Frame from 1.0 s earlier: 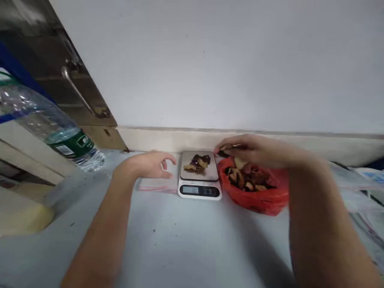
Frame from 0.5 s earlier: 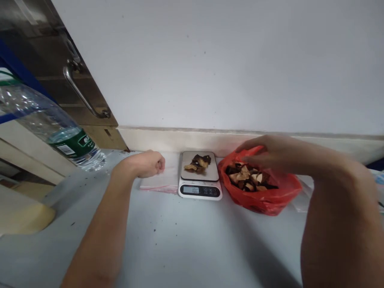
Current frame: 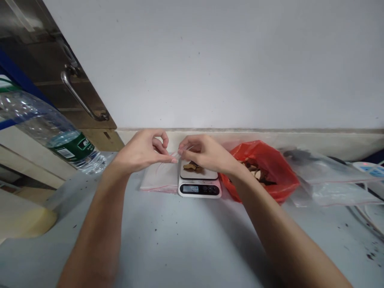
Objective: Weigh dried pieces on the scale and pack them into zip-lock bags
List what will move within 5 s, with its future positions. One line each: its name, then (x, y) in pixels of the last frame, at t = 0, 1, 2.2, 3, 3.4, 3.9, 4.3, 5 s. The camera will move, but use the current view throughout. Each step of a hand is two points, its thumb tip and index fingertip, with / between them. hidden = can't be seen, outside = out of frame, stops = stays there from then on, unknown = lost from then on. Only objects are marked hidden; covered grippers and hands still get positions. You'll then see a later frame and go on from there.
clear zip-lock bag: (166, 166) (184, 155) (180, 167) (174, 154) (168, 161) (177, 158) (174, 159) (197, 169)
bunch of dried brown pieces: (194, 167) (194, 167) (196, 162) (192, 164) (194, 161) (180, 155) (174, 168) (196, 180)
left hand: (179, 160)/(164, 150) (198, 184)/(195, 126) (185, 185)/(187, 161) (185, 166)/(180, 143) (173, 174)/(173, 155) (188, 175)/(189, 149) (184, 151)/(190, 135) (190, 147)/(192, 159)
right hand: (182, 154)/(178, 154) (187, 150)/(185, 149) (204, 164)/(198, 162) (186, 137)/(180, 130) (197, 168)/(188, 167) (187, 155)/(187, 148) (196, 149)/(200, 152) (196, 151)/(199, 154)

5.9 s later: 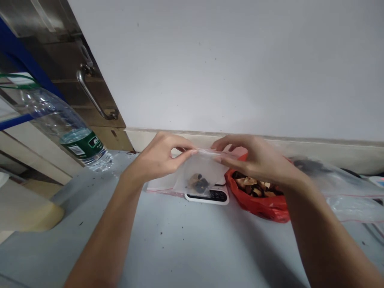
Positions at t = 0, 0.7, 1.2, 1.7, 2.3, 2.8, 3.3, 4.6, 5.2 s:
clear zip-lock bag: (199, 173) (210, 169) (205, 164) (202, 165) (285, 141) (343, 183) (334, 177) stops
bunch of dried brown pieces: (197, 183) (207, 178) (200, 173) (199, 174) (273, 166) (327, 160) (313, 161) stops
left hand: (197, 151)/(199, 158) (208, 147)/(212, 152) (196, 138)/(199, 144) (192, 139)/(194, 144) (265, 153)/(283, 152) (261, 199)/(249, 171) (252, 178)/(242, 163) (191, 177)/(192, 166) (189, 181)/(187, 175)
right hand: (213, 156)/(212, 158) (209, 148)/(213, 155) (214, 145)/(218, 151) (220, 146)/(230, 151) (262, 147)/(244, 146) (321, 186)/(307, 161) (245, 189)/(248, 179) (207, 162)/(202, 161) (220, 162)/(219, 162)

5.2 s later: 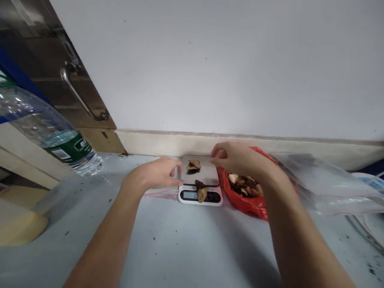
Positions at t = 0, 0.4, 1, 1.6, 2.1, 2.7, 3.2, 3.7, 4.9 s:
clear zip-lock bag: (162, 191) (162, 191) (162, 191) (162, 191) (161, 180) (171, 167) (183, 163) (191, 171) (160, 169)
bunch of dried brown pieces: (194, 167) (202, 188) (209, 178) (198, 170) stops
left hand: (182, 183)/(180, 177) (199, 194)/(202, 193) (205, 172)/(207, 174) (194, 171)/(189, 168) (155, 184)/(157, 186) (181, 156)/(177, 137) (181, 179)/(183, 144) (186, 188)/(195, 159) (160, 181)/(161, 155)
right hand: (214, 163)/(213, 163) (248, 186)/(247, 183) (257, 175)/(247, 177) (206, 163)/(205, 164) (235, 172)/(238, 175) (183, 160)/(187, 169) (236, 153)/(236, 161) (260, 173)/(255, 176) (206, 162)/(208, 166)

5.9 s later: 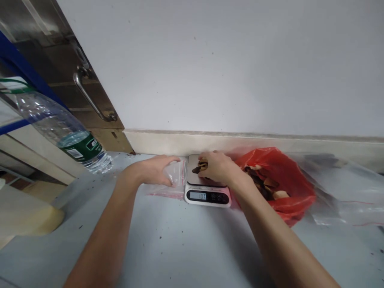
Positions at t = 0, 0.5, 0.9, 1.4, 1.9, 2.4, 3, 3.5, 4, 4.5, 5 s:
clear zip-lock bag: (175, 173) (181, 172) (180, 171) (185, 164) (184, 151) (197, 166) (199, 164) (202, 162) (242, 164) (347, 181) (351, 173)
bunch of dried brown pieces: (202, 166) (203, 171) (206, 169) (180, 168) (178, 168) (197, 186) (196, 180) (196, 175) (239, 176) (341, 156) (339, 157)
left hand: (171, 184)/(181, 160) (180, 186)/(185, 160) (180, 185)/(184, 160) (197, 181)/(196, 159) (190, 149)/(192, 144) (194, 143)/(191, 152) (189, 141)/(184, 151) (188, 141)/(183, 151) (249, 143)/(265, 145) (265, 179)/(266, 184) (248, 182)/(251, 185)
right hand: (203, 177)/(198, 167) (208, 176)/(200, 167) (207, 172)/(204, 166) (198, 162)/(190, 152) (195, 153)/(209, 156) (206, 154)/(212, 152) (211, 148)/(217, 153) (224, 147)/(233, 153) (255, 154)/(241, 162) (342, 185)/(319, 166) (273, 203)/(254, 179)

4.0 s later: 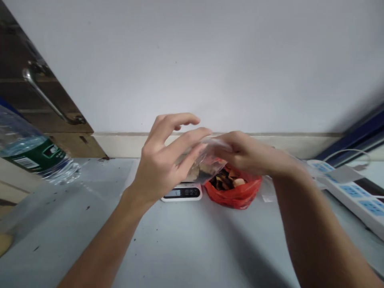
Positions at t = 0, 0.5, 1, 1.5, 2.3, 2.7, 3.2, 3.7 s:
clear zip-lock bag: (206, 160) (278, 167) (282, 160) stops
bunch of dried brown pieces: (201, 171) (273, 149) stops
left hand: (199, 142)/(211, 143) (221, 171)/(223, 175) (211, 175)/(214, 178) (208, 194)/(210, 196) (204, 187)/(211, 191) (201, 183)/(205, 185) (192, 177)/(197, 178) (178, 173)/(182, 169)
right hand: (210, 151)/(202, 158) (274, 170)/(263, 158) (233, 191)/(221, 174) (224, 190)/(214, 171) unknown

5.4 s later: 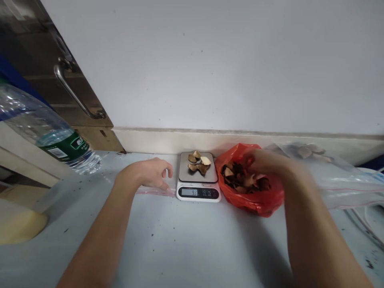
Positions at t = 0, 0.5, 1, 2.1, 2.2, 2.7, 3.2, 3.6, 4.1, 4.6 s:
clear zip-lock bag: (157, 187) (157, 187) (157, 187) (156, 180) (156, 180) (155, 168) (173, 163) (166, 157) (165, 166) hidden
bunch of dried brown pieces: (199, 163) (199, 163) (199, 163) (199, 163) (199, 163) (199, 163) (199, 163) (199, 163) (196, 162) (181, 161)
left hand: (171, 193)/(168, 181) (171, 192)/(168, 180) (162, 197)/(165, 182) (145, 182)/(161, 182) (146, 181)/(161, 181) (155, 157)/(163, 151) (185, 163)/(184, 131) (178, 180)/(177, 136) (174, 189)/(175, 153) unknown

